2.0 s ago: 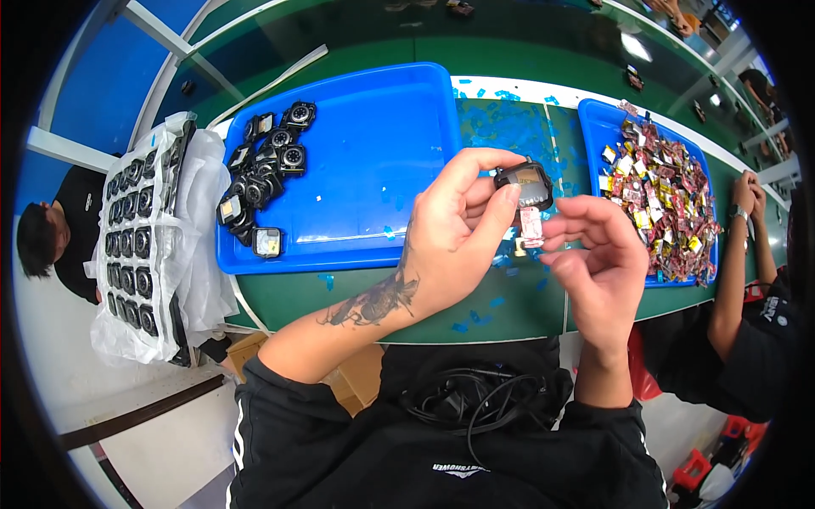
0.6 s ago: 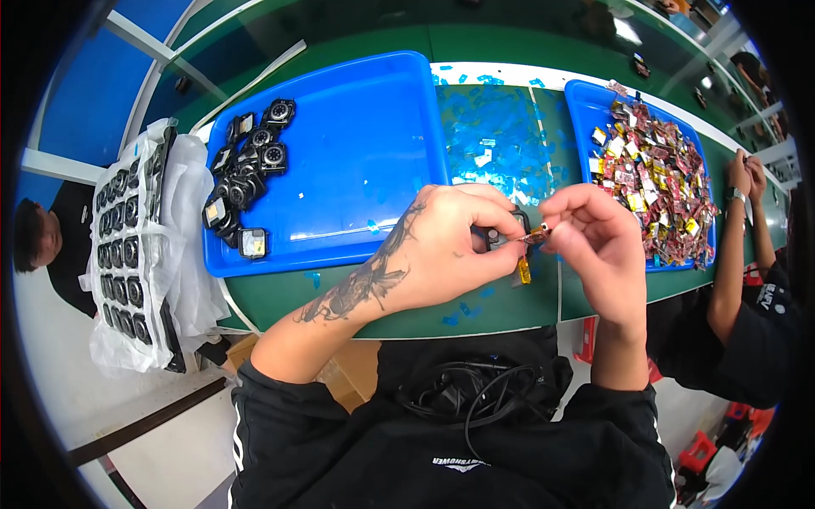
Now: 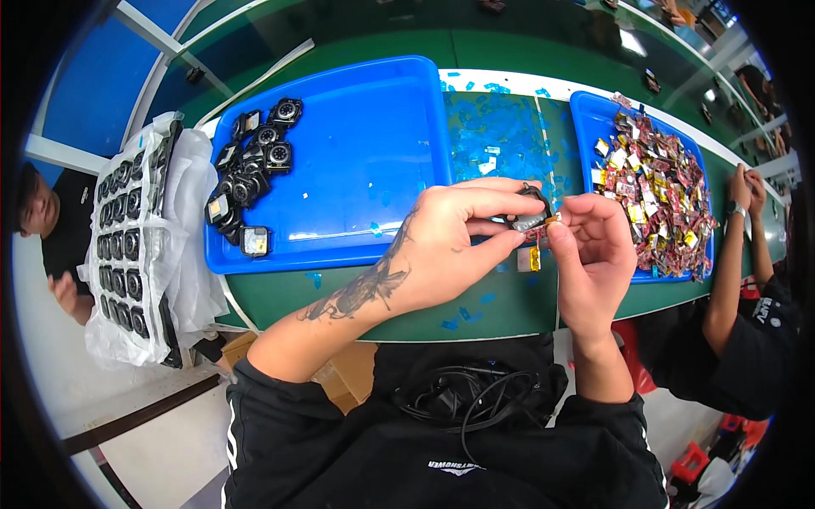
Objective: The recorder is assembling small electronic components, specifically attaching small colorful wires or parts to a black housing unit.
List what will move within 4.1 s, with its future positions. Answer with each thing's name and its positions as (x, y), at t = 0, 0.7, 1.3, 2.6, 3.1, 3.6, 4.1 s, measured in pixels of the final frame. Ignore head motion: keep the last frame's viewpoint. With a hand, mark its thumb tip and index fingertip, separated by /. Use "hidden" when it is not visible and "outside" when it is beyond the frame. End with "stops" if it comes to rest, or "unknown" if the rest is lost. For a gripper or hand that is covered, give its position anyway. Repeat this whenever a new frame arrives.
black watch housing: (531, 213) (524, 214) (501, 198) (576, 36) stops
red circuit board with battery: (537, 234) (534, 228) (505, 214) (571, 31) stops
black watch housing: hidden hidden hidden (394, 130) (466, 149) (459, 162) (471, 163)
left hand: (514, 238)/(536, 204) (520, 233)/(539, 195) (516, 212)/(521, 155) (383, 147)/(397, 123) (470, 153)/(474, 130) (471, 154)/(471, 145) (490, 180)/(493, 138)
right hand: (551, 227)/(567, 201) (538, 222)/(565, 181) (529, 201)/(543, 155) (636, 141)/(633, 132) (644, 134)/(648, 135) (632, 155)/(633, 140) (651, 130)/(643, 92)

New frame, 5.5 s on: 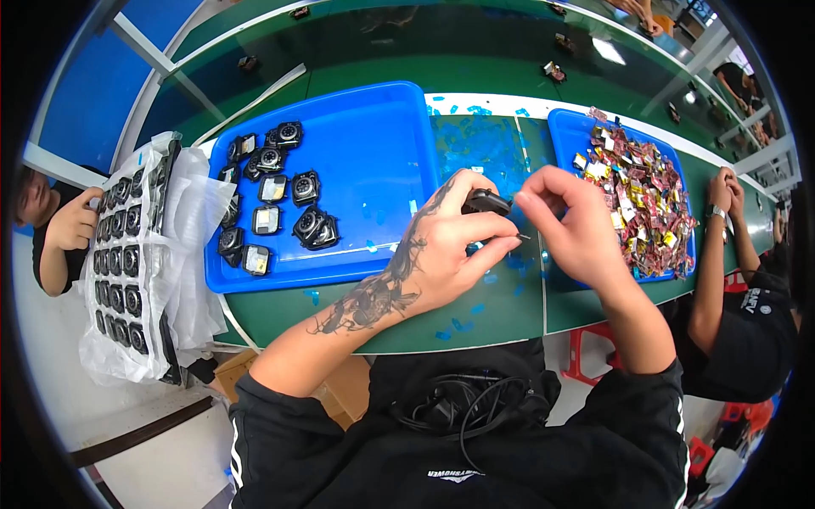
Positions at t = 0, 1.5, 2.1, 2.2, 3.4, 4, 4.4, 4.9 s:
black watch housing: (486, 204) (495, 182) (493, 173) (493, 172) (499, 217) (506, 211) stops
red circuit board with battery: (517, 229) (496, 232) (499, 218) (498, 216) (521, 230) (513, 226) (514, 221) (506, 227)
left hand: (505, 243)/(508, 230) (493, 213)/(503, 165) (485, 199)/(486, 143) (483, 196)/(483, 138) (498, 239)/(508, 233) (502, 241)/(520, 195) (501, 238)/(520, 193) (497, 227)/(506, 171)
right hand: (519, 209)/(522, 212) (504, 201)/(507, 192) (514, 229)/(528, 208) (512, 240)/(524, 215) (527, 235)/(526, 227) (529, 228)/(537, 200) (524, 225)/(543, 204) (510, 227)/(529, 178)

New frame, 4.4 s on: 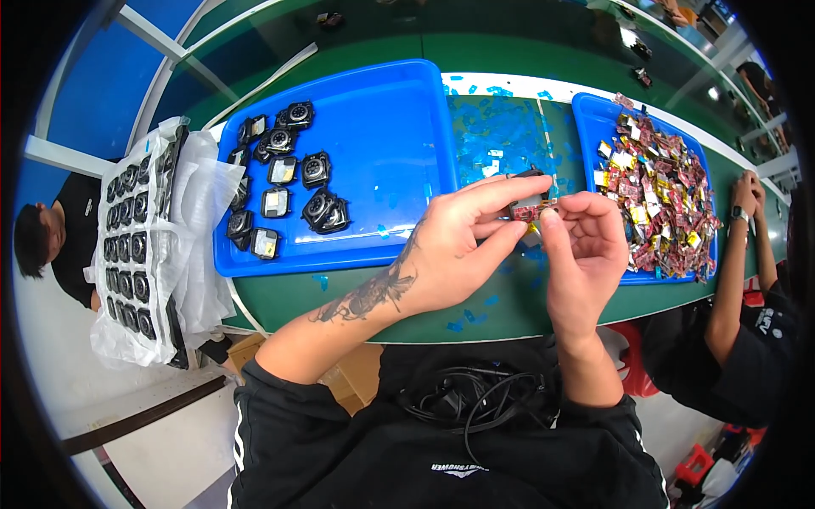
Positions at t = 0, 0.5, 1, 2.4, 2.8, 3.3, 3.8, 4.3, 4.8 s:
black watch housing: (528, 195) (523, 200) (477, 55) (570, 54) stops
red circuit board with battery: (534, 213) (523, 219) (491, 78) (579, 63) stops
black watch housing: (321, 207) (321, 207) hidden (474, 172) (451, 161) (473, 182) (510, 192) (502, 197) (502, 191)
red circuit board with battery: hidden hidden hidden hidden hidden (688, 176) (550, 237) (530, 234) (529, 241)
left hand: (519, 228)/(541, 181) (516, 216)/(527, 156) (384, 180)/(366, 147) (479, 171)/(473, 157) (471, 154)/(465, 135) (482, 173)/(483, 150) (544, 251)/(544, 229) (526, 240)/(528, 229) (526, 223)/(532, 223)
right hand: (545, 215)/(565, 194) (529, 216)/(551, 165) (512, 70)/(515, 39) (647, 161)/(649, 157) (647, 161)/(650, 160) (680, 144)/(677, 140) (567, 217)/(572, 205) (539, 223)/(549, 209) (561, 208)/(555, 188)

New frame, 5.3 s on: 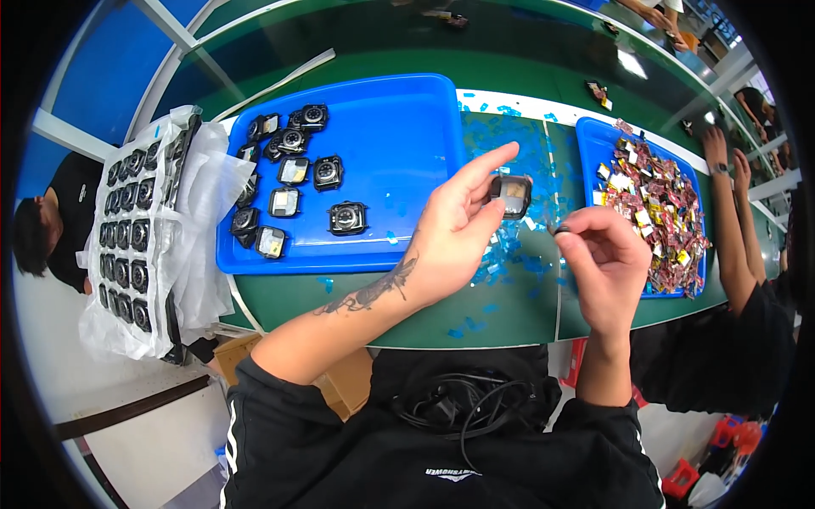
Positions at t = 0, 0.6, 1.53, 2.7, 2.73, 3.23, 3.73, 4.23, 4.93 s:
black watch housing: (511, 196) (533, 192) (552, 207) (510, 235) (511, 234) (550, 215) (456, 211) (534, 75) (578, 87)
red circuit board with battery: (550, 230) (528, 235) (548, 249) (553, 236) (553, 234) (562, 225) (465, 218) (525, 68) (572, 79)
black watch housing: (348, 218) (348, 218) (348, 218) (348, 218) (348, 218) (348, 218) (348, 218) (359, 219) (484, 169)
left hand: (507, 205)/(516, 159) (517, 212)/(530, 172) (519, 216)/(534, 178) (521, 246)/(532, 230) (524, 246)/(534, 227) (527, 237)/(542, 193) (509, 212)/(509, 152) (359, 237)/(355, 201) (478, 157)/(499, 154)
right hand: (558, 237)/(568, 223) (529, 211)/(536, 203) (534, 211)/(558, 215) (545, 250)/(556, 232) (544, 247)/(557, 227) (541, 231)/(565, 208) (529, 208)/(541, 168) (524, 85)/(542, 74) (631, 199)/(633, 195)

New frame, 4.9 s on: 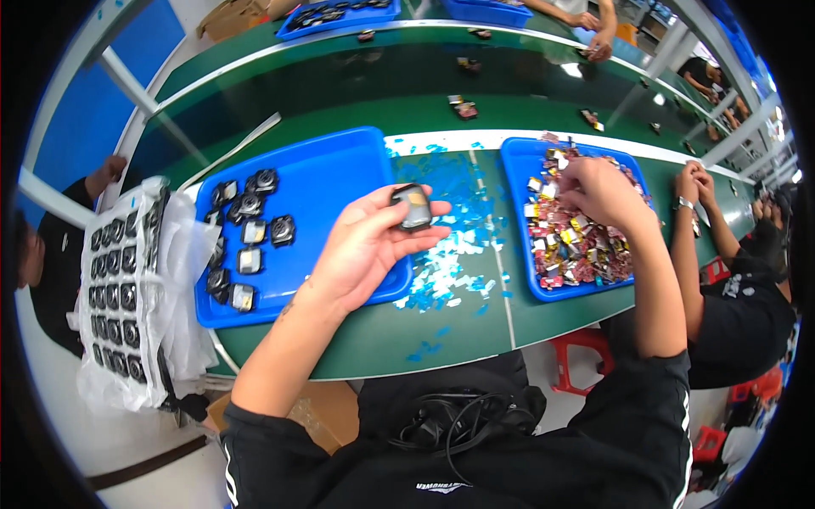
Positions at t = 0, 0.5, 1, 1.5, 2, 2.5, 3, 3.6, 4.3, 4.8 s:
black watch housing: (411, 207) (417, 225) (429, 214) (438, 233) (432, 232) (440, 230) (452, 224) (457, 225) (464, 287) (464, 287)
red circuit board with battery: hidden hidden (518, 268) (482, 258) (477, 253) (480, 242) (465, 264) (467, 267) (479, 339) (479, 339)
left hand: (405, 198)/(427, 191) (411, 213)/(426, 205) (466, 267)/(469, 231) (464, 266)/(466, 252) (461, 252)/(464, 251) (442, 244)/(458, 203) (448, 249)/(454, 208) (451, 255)/(458, 213) (450, 245)/(472, 212) (416, 215)/(424, 193)
right hand: (570, 203)/(572, 199) (586, 208)/(588, 204) (528, 243)/(534, 233) (473, 245)/(486, 238) (492, 241)/(483, 227) (491, 243)/(496, 235) (458, 242)/(460, 233) (463, 245)/(464, 236) (482, 235)/(492, 227) (499, 242)/(494, 231)

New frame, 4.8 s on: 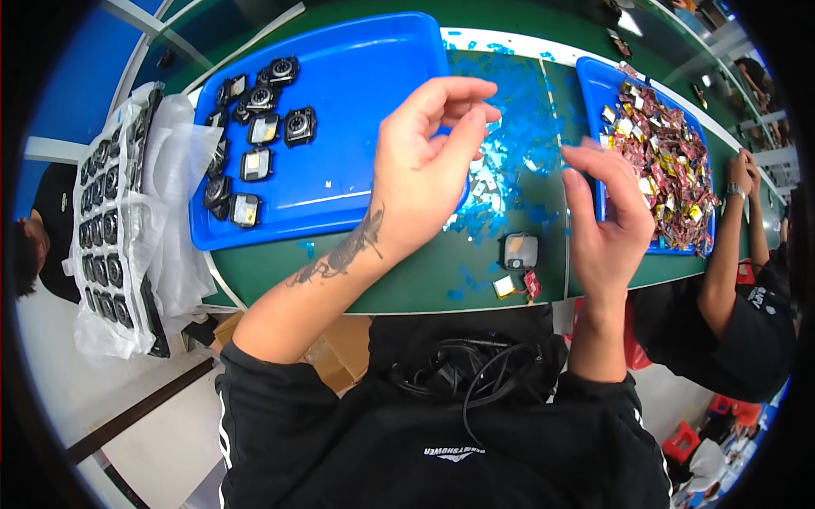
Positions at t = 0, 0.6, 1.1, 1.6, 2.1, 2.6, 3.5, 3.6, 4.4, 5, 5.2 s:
black watch housing: (520, 251) (526, 253) (553, 223) (550, 188) (547, 197) (537, 203) (526, 215) (530, 212) (539, 209) (527, 155) (517, 24)
red circuit board with battery: (530, 284) (530, 284) (529, 267) (532, 220) (547, 221) (555, 230) (552, 232) (555, 229) (542, 222) (535, 176) (524, 42)
left hand: (483, 117)/(492, 93) (508, 270)/(517, 235) (535, 237)/(546, 203) (526, 190)/(529, 168) (523, 191)/(552, 168) (525, 231)/(541, 218) (518, 239)/(533, 229) (521, 236)/(538, 224) (524, 226)/(553, 196) (518, 182)/(530, 93) (329, 144)/(314, 107)
right hand: (574, 171)/(573, 156) (574, 248)/(579, 230) (561, 239)/(559, 226) (537, 226)/(539, 210) (575, 218)/(568, 221) (574, 219)/(567, 229) (548, 236)/(561, 211) (544, 239)/(564, 206) (539, 218)/(573, 176) (541, 178)/(551, 131) (525, 34)/(529, 16)

